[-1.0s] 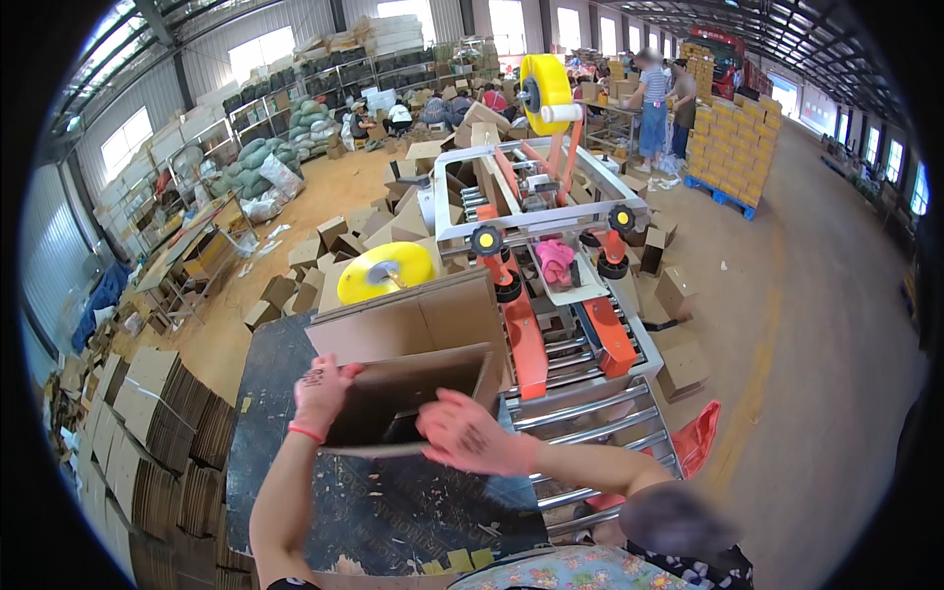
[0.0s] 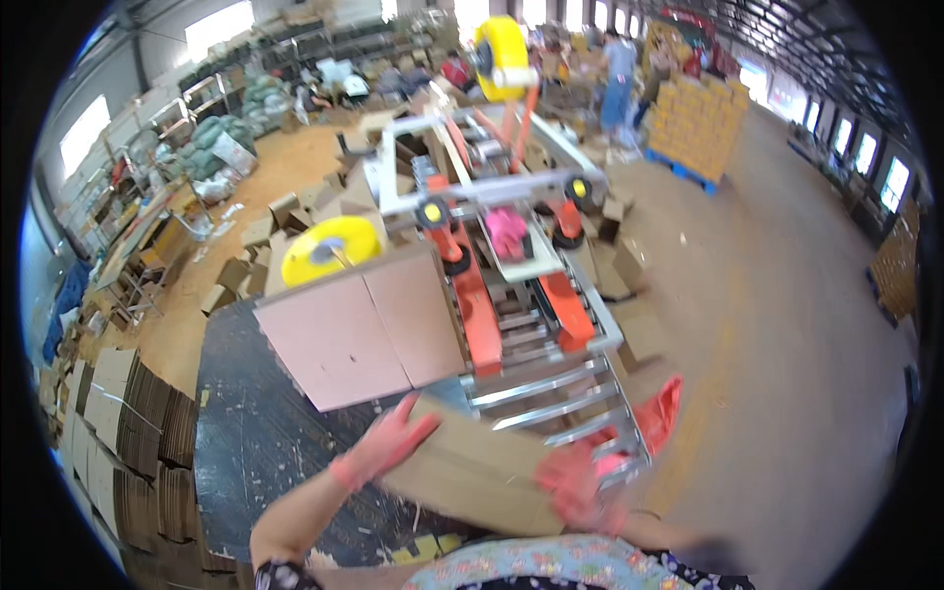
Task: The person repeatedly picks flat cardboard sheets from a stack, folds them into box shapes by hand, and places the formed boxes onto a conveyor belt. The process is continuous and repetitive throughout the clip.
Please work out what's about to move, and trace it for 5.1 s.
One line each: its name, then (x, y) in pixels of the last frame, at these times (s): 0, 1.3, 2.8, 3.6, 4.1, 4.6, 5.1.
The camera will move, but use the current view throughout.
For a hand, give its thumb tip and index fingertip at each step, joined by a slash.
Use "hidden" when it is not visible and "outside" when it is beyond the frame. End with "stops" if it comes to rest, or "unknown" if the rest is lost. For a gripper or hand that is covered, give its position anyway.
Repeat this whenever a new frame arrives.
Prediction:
brown cardboard box: (361, 327) (374, 468) (564, 349) (467, 273) hidden hidden hidden
brown cardboard box: hidden (351, 331) (351, 331) (351, 331) (351, 331) (343, 372) (451, 463)
left hand: (438, 423)/(426, 405) (305, 424)/(288, 427) (556, 293)/(555, 282) (344, 330)/(366, 327) (340, 364)/(327, 351) (284, 333)/(264, 310) (435, 494)/(454, 465)
right hand: (553, 495)/(544, 476) (495, 509)/(508, 490) (578, 376)/(583, 362) (362, 468)/(391, 472) (350, 294)/(350, 257) (379, 418)/(388, 406) (437, 542)/(441, 536)

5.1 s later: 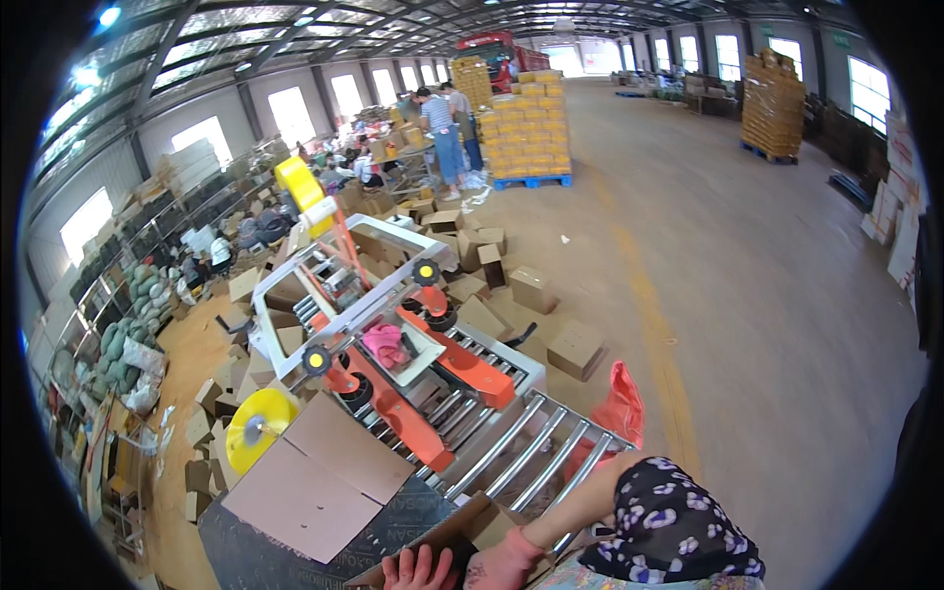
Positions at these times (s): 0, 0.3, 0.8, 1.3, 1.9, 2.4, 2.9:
brown cardboard box: (443, 549) (433, 561) (514, 476) (428, 394) (356, 382) hidden hidden
brown cardboard box: (317, 476) (317, 476) (317, 476) (317, 476) (320, 528) outside (487, 529)
left hand: (452, 578)/(448, 550) outside/(416, 587) (466, 449)/(454, 432) (415, 461)/(401, 445) (271, 518)/(255, 517) outside (419, 508)/(426, 504)
right hand: outside (463, 587)/(429, 583) (598, 478)/(587, 461) (404, 441)/(394, 418) (369, 551)/(361, 544) outside (563, 512)/(548, 499)

